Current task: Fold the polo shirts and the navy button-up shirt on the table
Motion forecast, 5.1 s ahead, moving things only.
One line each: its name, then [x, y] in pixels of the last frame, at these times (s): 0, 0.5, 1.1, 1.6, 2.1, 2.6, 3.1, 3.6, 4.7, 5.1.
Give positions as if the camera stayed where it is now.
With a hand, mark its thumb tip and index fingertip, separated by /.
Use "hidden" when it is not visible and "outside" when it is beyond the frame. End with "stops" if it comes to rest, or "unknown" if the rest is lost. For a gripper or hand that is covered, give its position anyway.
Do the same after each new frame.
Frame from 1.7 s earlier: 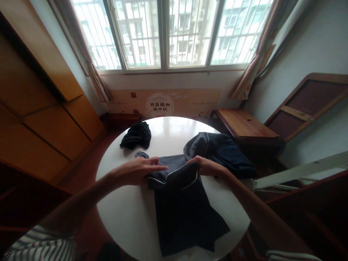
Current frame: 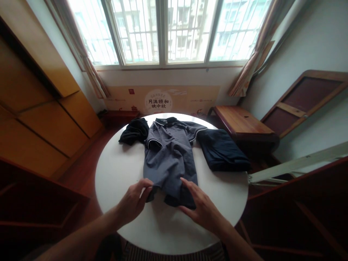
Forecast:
grey-blue polo shirt with white trim: [171, 159] [169, 161] [168, 160] [172, 159] [170, 169] [169, 167] [171, 170] [173, 169] [170, 149] [166, 146]
left hand: [149, 186]/[152, 190] [120, 193]/[117, 203] [124, 182]/[118, 190] [117, 190]/[113, 201] [147, 146]/[144, 150] [127, 122]/[127, 121] [155, 127]/[154, 125] [157, 130]/[153, 124] [167, 111]/[166, 106] [153, 173]/[156, 165]
right hand: [181, 203]/[180, 178] [195, 206]/[189, 195] [189, 194]/[185, 196] [243, 177]/[229, 172] [177, 182]/[172, 176] [154, 188]/[151, 177] [165, 149]/[166, 151] [180, 128]/[179, 126] [175, 109]/[177, 106] [197, 183]/[193, 171]

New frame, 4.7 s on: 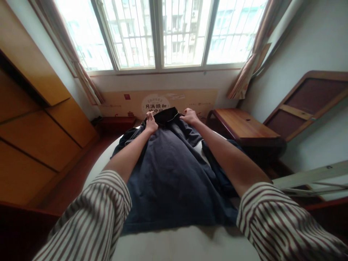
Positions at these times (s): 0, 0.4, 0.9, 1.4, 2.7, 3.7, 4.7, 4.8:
grey-blue polo shirt with white trim: [171, 167] [168, 167] [168, 168] [169, 190] [166, 184] [171, 188] stops
left hand: [167, 121]/[165, 115] [152, 207]/[156, 194] [114, 214]/[127, 212] [117, 208]/[120, 210] [130, 130]/[130, 128] unknown
right hand: [176, 119]/[178, 115] [212, 220]/[204, 202] [240, 208]/[229, 201] outside/[232, 260] outside [195, 131]/[197, 130] [188, 127]/[190, 119] [181, 128]/[183, 123]

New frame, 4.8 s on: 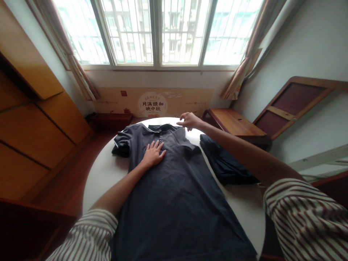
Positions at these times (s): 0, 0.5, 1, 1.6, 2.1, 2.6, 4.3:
right hand: [181, 124]/[182, 120] [182, 135]/[177, 129] [178, 132]/[181, 131] [180, 129]/[185, 128] [175, 131]/[177, 128] [183, 208]/[179, 183] outside/[142, 253]

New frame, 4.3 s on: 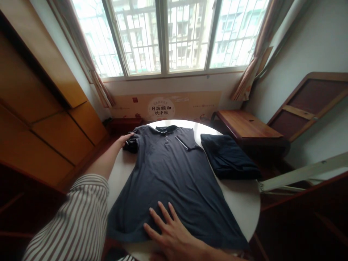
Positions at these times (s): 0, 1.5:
right hand: outside/[143, 225] [151, 250]/[151, 243]

